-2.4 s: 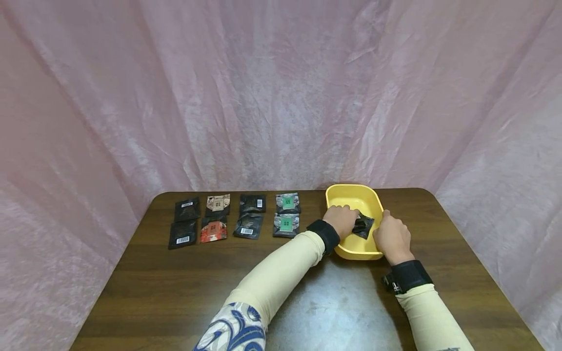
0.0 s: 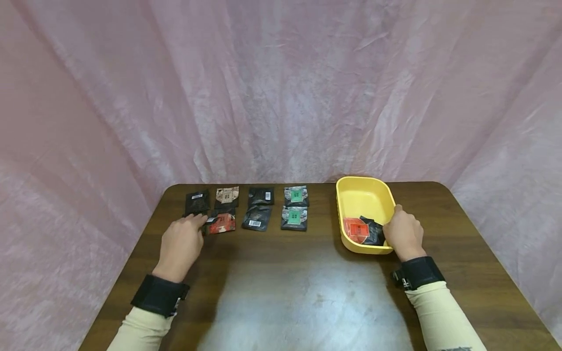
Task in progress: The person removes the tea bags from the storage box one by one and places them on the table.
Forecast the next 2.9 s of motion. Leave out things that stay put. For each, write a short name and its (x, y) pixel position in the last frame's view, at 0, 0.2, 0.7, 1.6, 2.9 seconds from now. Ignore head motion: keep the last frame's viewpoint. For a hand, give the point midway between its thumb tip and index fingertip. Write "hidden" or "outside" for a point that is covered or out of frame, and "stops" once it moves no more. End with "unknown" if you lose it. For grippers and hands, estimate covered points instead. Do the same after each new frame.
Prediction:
black tea bag with barcode: (208, 221) (193, 236) (198, 249) (183, 249) (181, 252)
left hand: (200, 221) (186, 239) (188, 253) (186, 258) (315, 217)

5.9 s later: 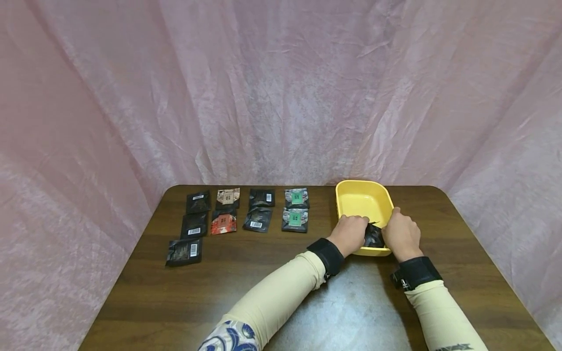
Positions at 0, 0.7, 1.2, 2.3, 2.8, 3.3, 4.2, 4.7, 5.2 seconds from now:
red and black tea bag: (369, 225) (371, 221) (346, 212) (229, 235) (227, 241) (222, 246) (223, 248) (226, 248) (219, 251)
left hand: (360, 230) (363, 223) (337, 211) (224, 235) (222, 243) (220, 254) (224, 257) (228, 250) (259, 238)

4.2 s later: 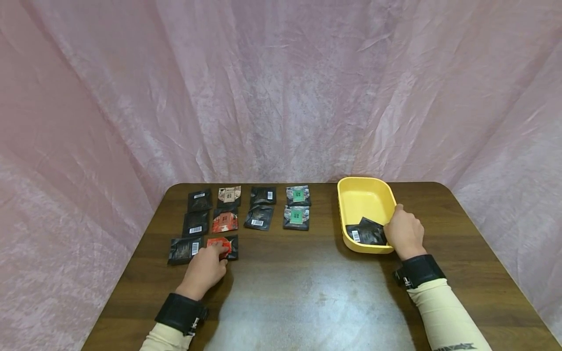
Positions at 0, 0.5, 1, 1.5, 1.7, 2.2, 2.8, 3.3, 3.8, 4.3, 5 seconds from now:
left hand: (225, 256) (229, 249) (260, 236) (323, 225) (343, 221) (363, 230) (361, 236) (362, 233) (360, 235) (363, 234) (368, 232)

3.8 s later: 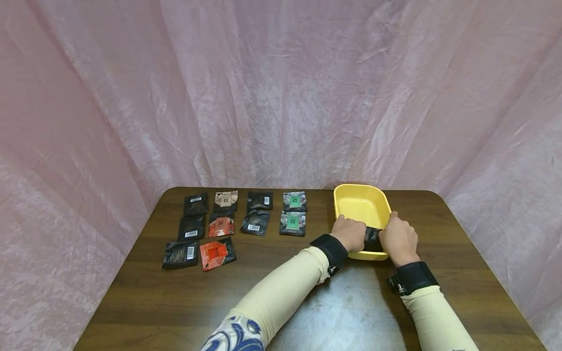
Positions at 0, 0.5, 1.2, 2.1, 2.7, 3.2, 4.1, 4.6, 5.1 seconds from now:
beige and black tea bag: (371, 235) (370, 233) (370, 232) (357, 216) (280, 232) (261, 247) (253, 249) stops
left hand: (356, 241) (358, 240) (363, 238) (353, 218) (279, 236) (257, 257) (258, 259) (259, 260) (268, 257)

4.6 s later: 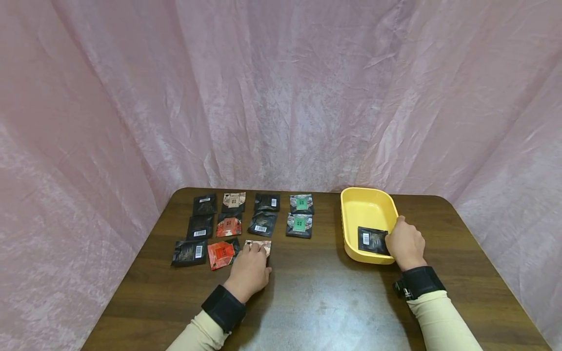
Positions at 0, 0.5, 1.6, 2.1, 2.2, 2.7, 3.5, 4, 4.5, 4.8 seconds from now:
left hand: (265, 260) (274, 257) (374, 241) (373, 242) (374, 242) (372, 247) (370, 244) (369, 244) (366, 242) (363, 241)

